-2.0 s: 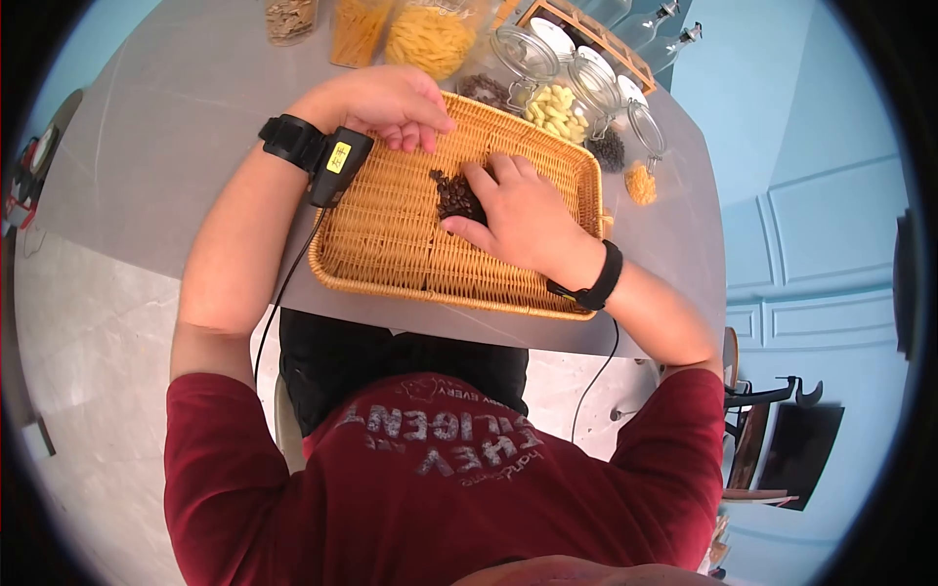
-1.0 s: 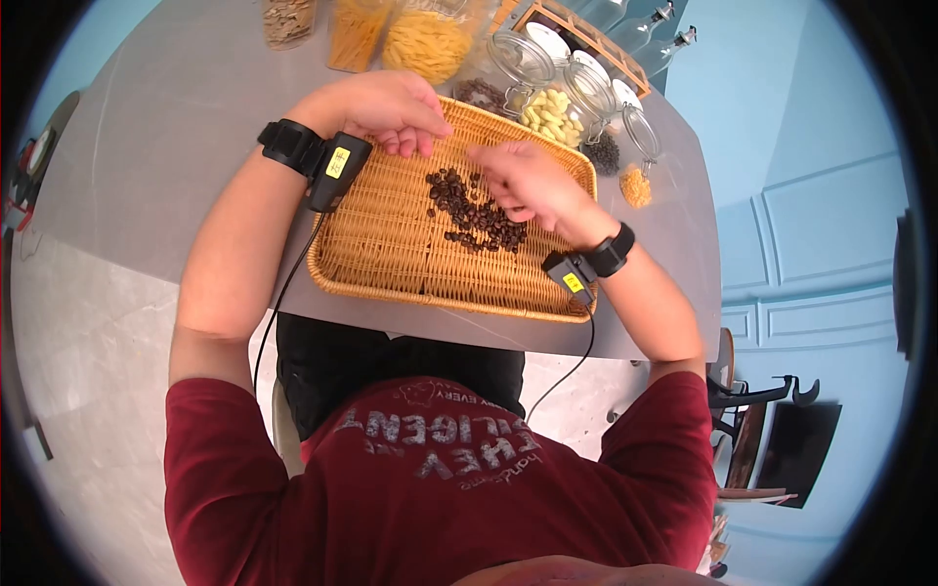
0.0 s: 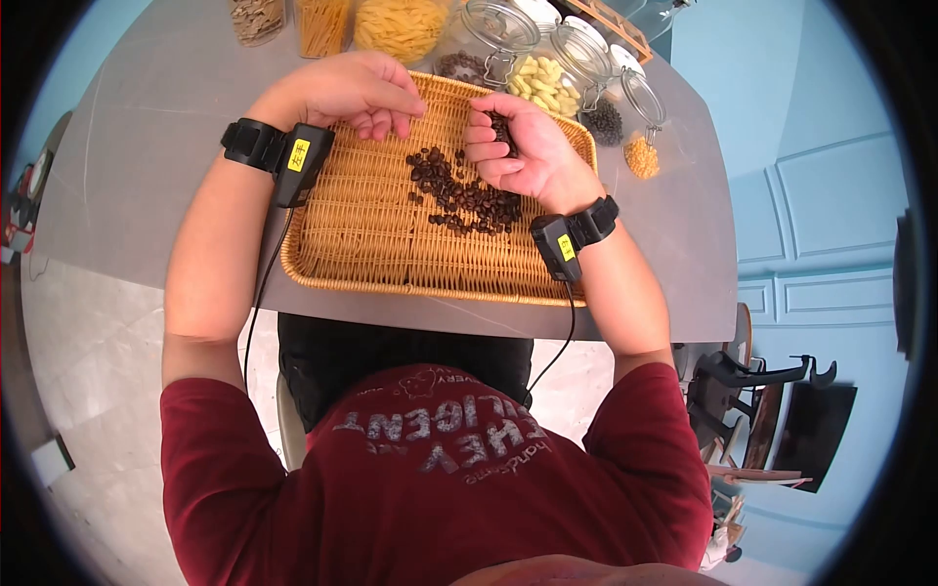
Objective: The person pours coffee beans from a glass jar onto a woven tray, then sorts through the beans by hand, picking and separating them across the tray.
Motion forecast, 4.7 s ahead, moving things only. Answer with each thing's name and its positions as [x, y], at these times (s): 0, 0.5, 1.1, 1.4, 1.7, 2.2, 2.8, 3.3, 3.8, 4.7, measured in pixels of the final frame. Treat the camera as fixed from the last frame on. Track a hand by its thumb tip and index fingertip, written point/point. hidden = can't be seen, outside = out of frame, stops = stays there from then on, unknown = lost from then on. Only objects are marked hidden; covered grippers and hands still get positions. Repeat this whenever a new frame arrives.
handful of coffee beans: [501, 133] [532, 103] [537, 2] hidden hidden hidden hidden hidden hidden hidden
handful of coffee beans: hidden hidden hidden hidden hidden [480, 200] [480, 200] [497, 200] [508, 200] [485, 206]
left hand: [421, 106]/[413, 115] [419, 105]/[410, 112] [415, 108]/[406, 117] [417, 108]/[407, 117] [421, 108]/[408, 118] [428, 102]/[427, 114] [447, 210]/[449, 148] [512, 229]/[522, 156] [518, 232]/[542, 190] [521, 231]/[509, 223]
right hand: [476, 100]/[493, 121] [493, 57]/[530, 88] outside outside [610, 51]/[616, 73] [624, 134]/[634, 159] [603, 144]/[599, 155] [601, 144]/[597, 156] [603, 147]/[606, 159] [595, 143]/[595, 153]

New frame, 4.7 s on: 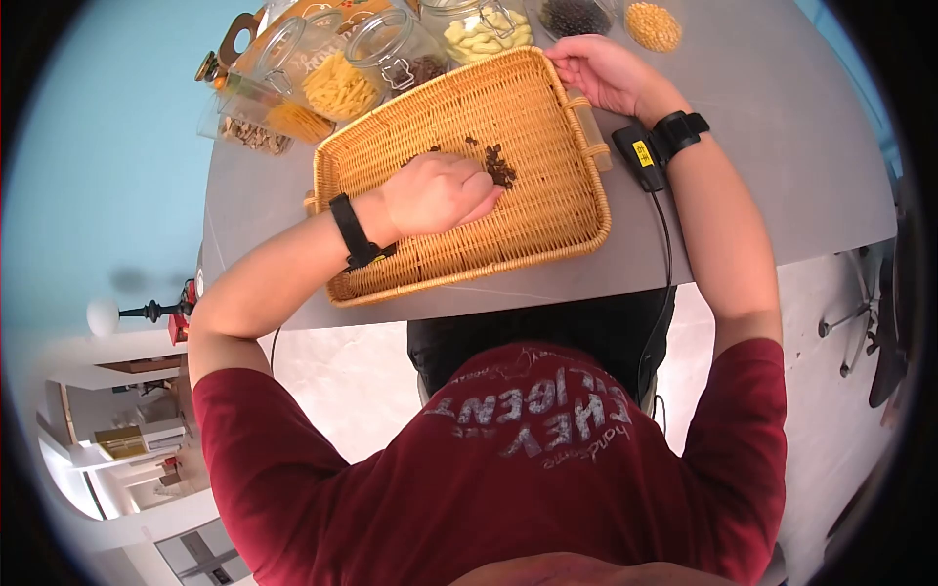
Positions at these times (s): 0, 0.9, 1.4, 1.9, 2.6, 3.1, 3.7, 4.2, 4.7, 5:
handful of coffee beans: [457, 188] [384, 133] [349, 105] [330, 7] hidden hidden hidden hidden hidden hidden
left hand: [496, 195]/[466, 196] [398, 104]/[385, 128] [366, 63]/[349, 92] outside/[320, 2] outside [333, 54]/[319, 96] [319, 138]/[305, 166] [286, 132]/[285, 158] [276, 144]/[282, 154] [279, 147]/[285, 147]
right hand: [551, 52]/[555, 63] [551, 51]/[557, 61] [553, 52]/[554, 61] [550, 49]/[562, 60] [550, 47]/[560, 59] [550, 50]/[554, 59] [553, 49]/[550, 58] [554, 46]/[563, 58] [424, 139]/[433, 131] [438, 131]/[438, 125]

